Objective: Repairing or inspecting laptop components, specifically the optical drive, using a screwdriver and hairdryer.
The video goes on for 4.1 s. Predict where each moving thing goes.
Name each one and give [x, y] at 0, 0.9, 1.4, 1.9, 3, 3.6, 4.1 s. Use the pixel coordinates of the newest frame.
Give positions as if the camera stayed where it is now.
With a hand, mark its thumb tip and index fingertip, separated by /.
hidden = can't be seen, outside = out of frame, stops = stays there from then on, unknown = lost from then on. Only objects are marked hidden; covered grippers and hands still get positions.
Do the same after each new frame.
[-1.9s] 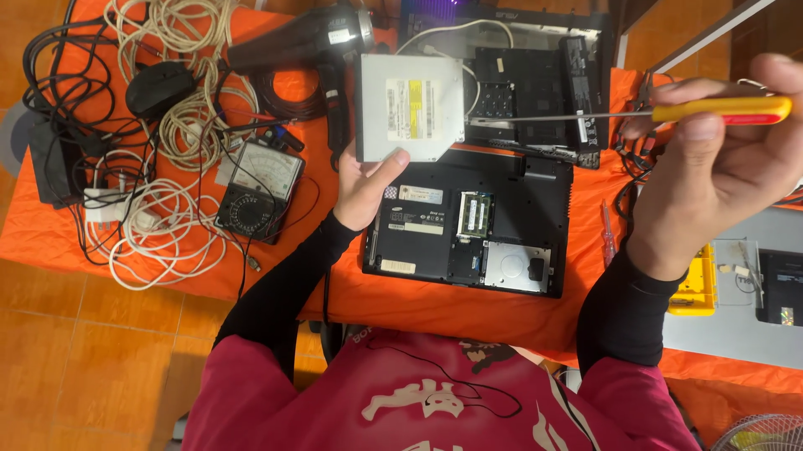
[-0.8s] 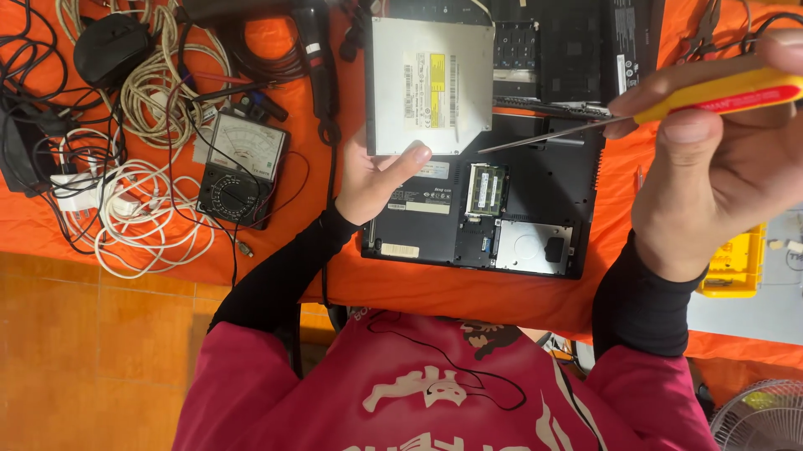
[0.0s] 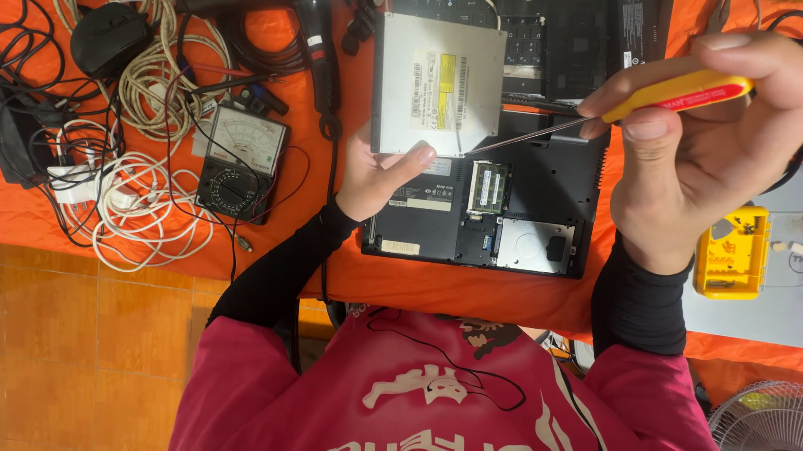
yellow and red screwdriver: [615, 114] [614, 117] [610, 116] [610, 112] [634, 108] [636, 111] [633, 120]
right hand: [597, 249]/[628, 216] [628, 283]/[657, 250] [633, 277]/[660, 245] [633, 275]/[660, 243] [634, 267]/[660, 237] [637, 262]/[662, 231] [639, 261]/[664, 232]

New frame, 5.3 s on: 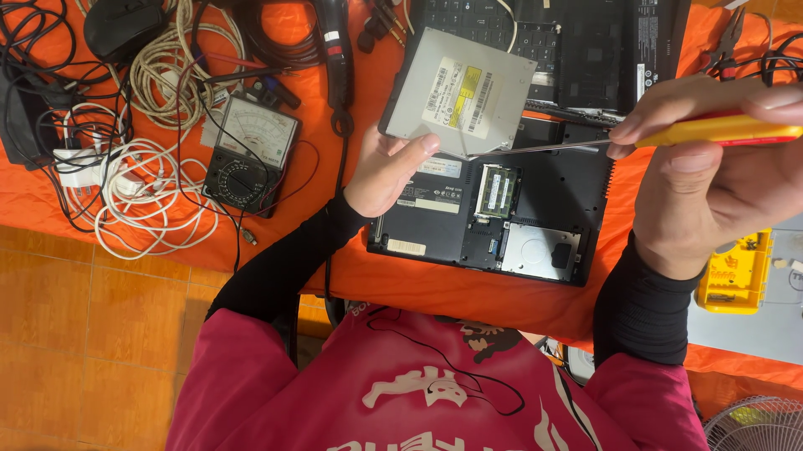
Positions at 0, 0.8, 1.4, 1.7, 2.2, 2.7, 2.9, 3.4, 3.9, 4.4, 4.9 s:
silver laptop optical drive: [458, 95] [458, 95] [460, 94] [460, 89] [459, 86] [465, 78] [474, 63] [497, 67] [488, 76] [483, 76] [479, 70]
yellow and red screwdriver: [646, 139] [647, 141] [646, 141] [637, 142] [600, 146] [614, 132] [651, 123] [621, 111] [582, 128] [575, 138] [590, 135]
left hand: [429, 143]/[441, 116] [430, 144]/[443, 115] [431, 144]/[443, 114] [435, 147]/[442, 117] [439, 144]/[446, 117] [438, 133]/[447, 109] [443, 114]/[456, 86] [450, 93]/[477, 91] [449, 114]/[473, 100] [450, 118]/[467, 91] [449, 114]/[464, 87]
right hand: [690, 159]/[738, 107] [685, 159]/[741, 111] [683, 152]/[738, 109] [667, 148]/[728, 114] [593, 159]/[664, 117] [609, 138]/[649, 92] [673, 116]/[708, 70] [590, 126]/[637, 67] [577, 126]/[608, 86] [562, 144]/[584, 104] [591, 142]/[605, 98]

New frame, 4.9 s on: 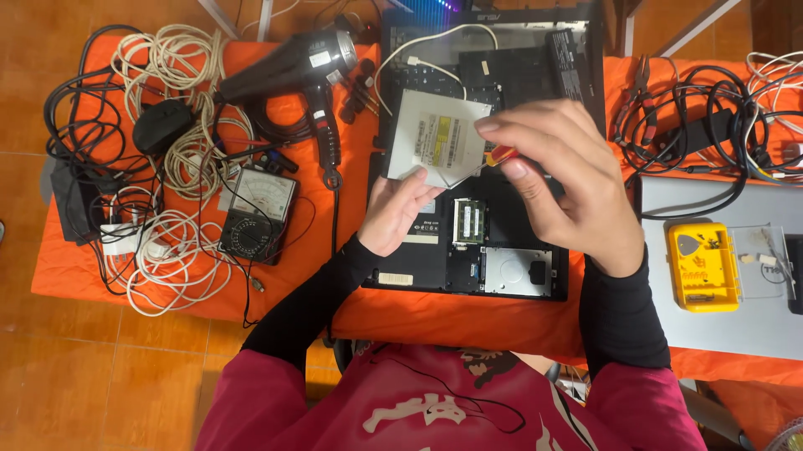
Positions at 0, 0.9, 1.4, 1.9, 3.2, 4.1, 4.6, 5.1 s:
yellow and red screwdriver: [491, 159] [487, 164] [489, 164] [489, 160] [487, 166] [486, 185] stops
right hand: [495, 164]/[489, 135] [487, 170]/[482, 147] [489, 169]/[485, 140] [490, 167]/[485, 140] [492, 168]/[494, 147] [477, 197]/[481, 167] [479, 200]/[478, 168] [485, 186]/[486, 157]

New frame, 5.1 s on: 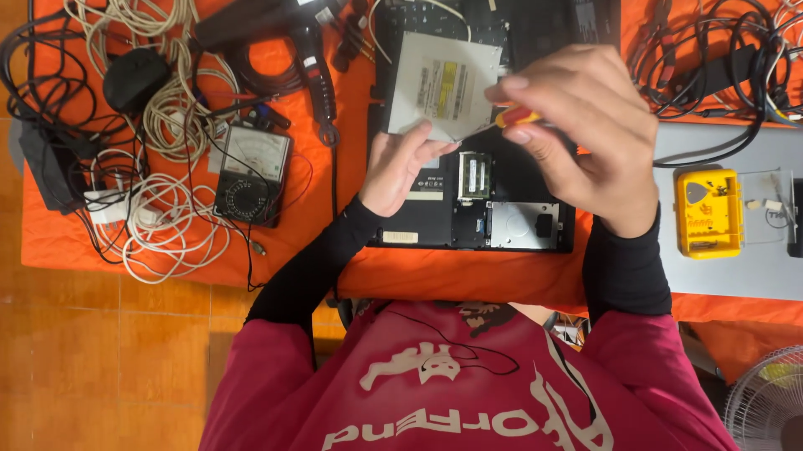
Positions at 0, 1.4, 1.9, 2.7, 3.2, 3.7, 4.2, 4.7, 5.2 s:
silver laptop optical drive: [444, 88] [427, 86] [414, 87] [435, 100] [452, 112] [460, 115] stops
yellow and red screwdriver: [503, 120] [586, 86] [682, 61] [557, 157] [542, 200] stops
left hand: [424, 123]/[444, 113] [398, 119]/[423, 97] [374, 112]/[406, 84] [389, 115]/[422, 90] [410, 125]/[439, 111] [433, 148]/[450, 125] [452, 166]/[458, 133] [455, 172]/[458, 132] [457, 173]/[460, 135]
right hand: [507, 124]/[511, 88] [602, 85]/[661, 41] [727, 46]/outside [560, 109]/[538, 108] [530, 135]/[513, 157] [535, 135]/[512, 149] [530, 140]/[508, 154] [532, 139]/[510, 153] [535, 138]/[516, 158]

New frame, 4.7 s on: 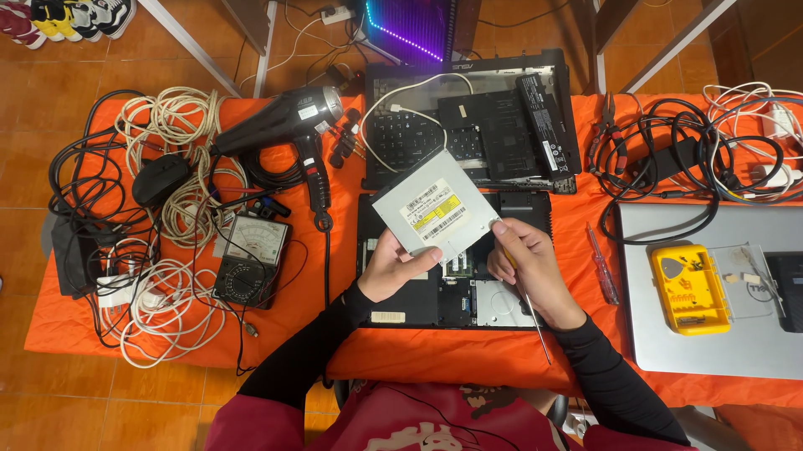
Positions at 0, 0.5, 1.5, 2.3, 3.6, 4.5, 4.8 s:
silver laptop optical drive: [435, 208] [437, 207] [409, 187] [384, 166] [233, 164] [223, 170] [261, 153]
yellow and red screwdriver: [519, 279] [521, 279] [532, 229] [608, 216] [561, 273] stops
black hair dryer: [290, 116] [290, 116] [290, 116] [290, 116] [296, 115] [351, 82] [444, 133]
left hand: [436, 255]/[437, 221] [438, 257]/[439, 223] [420, 236]/[415, 203] [405, 211]/[396, 179] [273, 182]/[259, 167] [245, 190]/[240, 173] [275, 181]/[272, 163]
right hand: [500, 225]/[483, 237] [502, 224]/[489, 241] [548, 198]/[530, 189] [622, 223]/[624, 226] [311, 160]/[332, 135] [346, 144]/[358, 126] [430, 194]/[433, 180]

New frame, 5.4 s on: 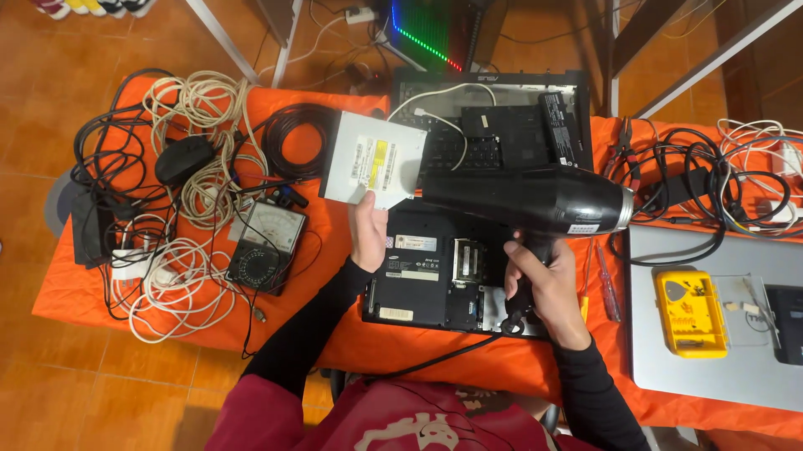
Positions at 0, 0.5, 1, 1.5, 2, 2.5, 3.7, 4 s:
silver laptop optical drive: [373, 160] [378, 165] [382, 155] [384, 155] [388, 156] [390, 155] [396, 157] [399, 163]
black hair dryer: [540, 200] [548, 198] [551, 194] [555, 190] [563, 188] [567, 186] [568, 187] [583, 184]
left hand: [368, 195]/[378, 167] [371, 194]/[383, 172] [381, 182]/[389, 162] [386, 183]/[394, 168] [385, 183]/[394, 166] [386, 182]/[395, 168] stops
right hand: [510, 246]/[514, 238] [521, 241]/[520, 237] [522, 238]/[521, 232] [525, 235]/[525, 228] [531, 233]/[531, 227] [535, 232]/[532, 226] [535, 233]/[534, 226] [545, 226]/[543, 221]

